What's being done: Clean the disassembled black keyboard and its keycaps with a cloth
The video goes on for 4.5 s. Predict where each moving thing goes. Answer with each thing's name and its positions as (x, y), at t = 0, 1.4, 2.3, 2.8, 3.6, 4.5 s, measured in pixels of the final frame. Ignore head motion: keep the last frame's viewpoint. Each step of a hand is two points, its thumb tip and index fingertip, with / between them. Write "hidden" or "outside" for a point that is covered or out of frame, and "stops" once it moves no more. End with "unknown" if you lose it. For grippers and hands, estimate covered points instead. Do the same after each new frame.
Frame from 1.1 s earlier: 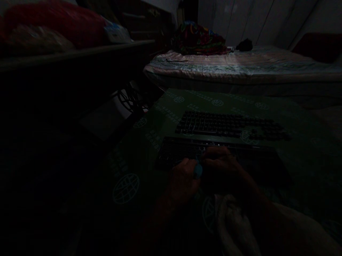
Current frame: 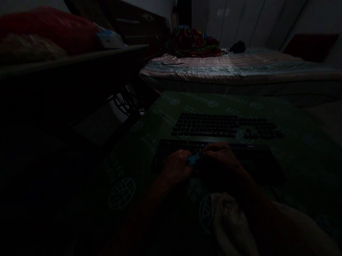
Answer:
small blue cloth: (192, 161) (173, 150) (188, 153) (188, 153) (187, 159) (189, 160)
left hand: (190, 165)/(191, 163) (175, 154)/(176, 154) (186, 155)/(189, 152) (187, 156)/(188, 154) (181, 163)/(189, 157) (188, 163)/(192, 161)
right hand: (205, 155)/(202, 156) (211, 142)/(211, 143) (209, 141)/(206, 141) (200, 149)/(196, 149) (200, 152)/(195, 153) (198, 153)/(195, 154)

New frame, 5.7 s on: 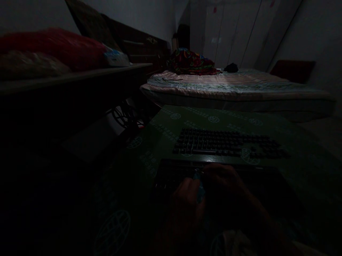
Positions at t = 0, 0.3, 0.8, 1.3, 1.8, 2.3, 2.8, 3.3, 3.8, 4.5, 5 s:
small blue cloth: (199, 187) (187, 184) (190, 185) (196, 187) (195, 184) (193, 183) (195, 183) (193, 182) stops
left hand: (197, 198)/(200, 190) (184, 189)/(188, 187) (189, 188)/(191, 187) (193, 193)/(197, 190) (194, 190)/(197, 187) (192, 187)/(195, 183) (195, 187)/(196, 182) (192, 185)/(193, 181) stops
right hand: (206, 176)/(203, 177) (201, 180)/(196, 179) (200, 177)/(196, 178) (206, 177)/(202, 178) (205, 178)/(199, 177) (206, 174)/(202, 176) (209, 174)/(206, 176) (208, 174)/(205, 174) (208, 175)/(205, 175) (203, 175)/(199, 175) (204, 175)/(199, 176)

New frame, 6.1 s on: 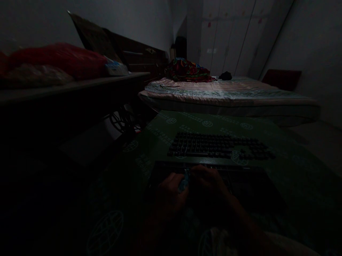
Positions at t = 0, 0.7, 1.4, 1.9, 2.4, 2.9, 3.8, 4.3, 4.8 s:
small blue cloth: (184, 182) (181, 179) (180, 182) (186, 185) (185, 183) (187, 181) (191, 184) (187, 183) (186, 181)
left hand: (183, 184)/(186, 183) (178, 184)/(182, 180) (178, 185)/(180, 187) (184, 192)/(187, 188) (182, 188)/(185, 187) (184, 189)/(187, 184) (189, 192)/(192, 186) (184, 186)/(186, 185) (183, 185)/(186, 183)
right hand: (194, 175)/(189, 177) (192, 178)/(187, 175) (189, 178)/(185, 180) (196, 174)/(195, 175) (195, 176)/(192, 178) (196, 176)/(194, 177) (202, 173)/(198, 177) (198, 173)/(196, 175) (196, 173)/(193, 175)

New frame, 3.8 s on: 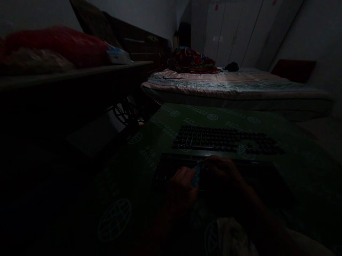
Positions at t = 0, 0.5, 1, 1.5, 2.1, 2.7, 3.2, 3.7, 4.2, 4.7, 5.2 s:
small blue cloth: (196, 176) (192, 175) (191, 173) (197, 175) (198, 180) (198, 182) (193, 178) (195, 175) (195, 179) (200, 185) (199, 183)
left hand: (194, 184)/(197, 178) (189, 177)/(191, 177) (188, 177)/(191, 175) (193, 182)/(197, 177) (196, 184)/(199, 180) (195, 186)/(197, 183) (190, 182)/(192, 181) (192, 180)/(195, 177) (194, 183)/(196, 182) (200, 188)/(200, 190) (198, 187)/(200, 188)
right hand: (207, 166)/(204, 169) (203, 165)/(201, 167) (201, 166)/(199, 167) (209, 164)/(207, 168) (209, 163)/(209, 166) (208, 163)/(209, 168) (205, 167)/(204, 168) (206, 164)/(204, 166) (206, 166)/(206, 170) (210, 165)/(212, 168) (211, 165)/(212, 170)

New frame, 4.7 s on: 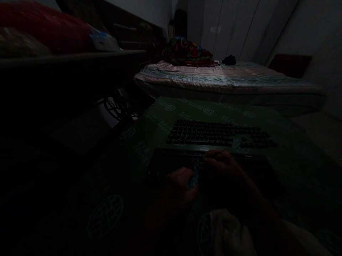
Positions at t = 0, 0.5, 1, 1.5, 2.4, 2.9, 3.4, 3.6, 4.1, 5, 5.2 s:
small blue cloth: (193, 180) (192, 178) (193, 174) (194, 173) (195, 172) (199, 173) (196, 172) (199, 175) (199, 173) stops
left hand: (193, 183)/(193, 185) (191, 182)/(193, 182) (192, 178)/(194, 175) (192, 178)/(196, 171) (195, 177)/(196, 172) (198, 180)/(200, 173) (196, 175)/(198, 171) (199, 179)/(201, 176) (198, 179)/(201, 174) (197, 179)/(202, 172) (198, 180)/(203, 175)
right hand: (204, 159)/(205, 163) (204, 160)/(206, 164) (203, 158)/(203, 160) (205, 157)/(203, 160) (204, 155)/(204, 160) (207, 156)/(208, 159) (207, 155)/(207, 158) (208, 156)/(209, 159) (208, 155)/(209, 157) (210, 153)/(212, 156) (211, 156)/(212, 159)

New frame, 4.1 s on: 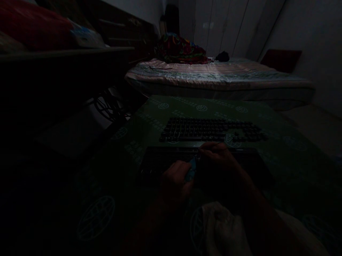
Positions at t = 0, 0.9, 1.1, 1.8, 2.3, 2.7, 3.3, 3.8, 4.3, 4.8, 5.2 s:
small blue cloth: (191, 170) (193, 167) (193, 169) (190, 167) (175, 165) (150, 155) (155, 164) (157, 163) (160, 164) (155, 169) (159, 171)
left hand: (190, 176)/(193, 171) (189, 176)/(194, 169) (190, 177)/(195, 172) (189, 172)/(192, 167) (175, 160)/(171, 162) (146, 156)/(151, 147) (153, 173)/(158, 159) (153, 168)/(159, 160) (158, 168)/(161, 160) (159, 173)/(160, 167) (160, 174)/(164, 168)
right hand: (200, 151)/(201, 154) (202, 150)/(204, 153) (202, 152)/(203, 156) (213, 143)/(213, 147) (212, 142)/(211, 145) (208, 146)/(208, 148) (202, 150)/(203, 152) (183, 160)/(185, 155) (168, 166)/(165, 164) (168, 169)/(164, 167) (172, 169)/(169, 168)

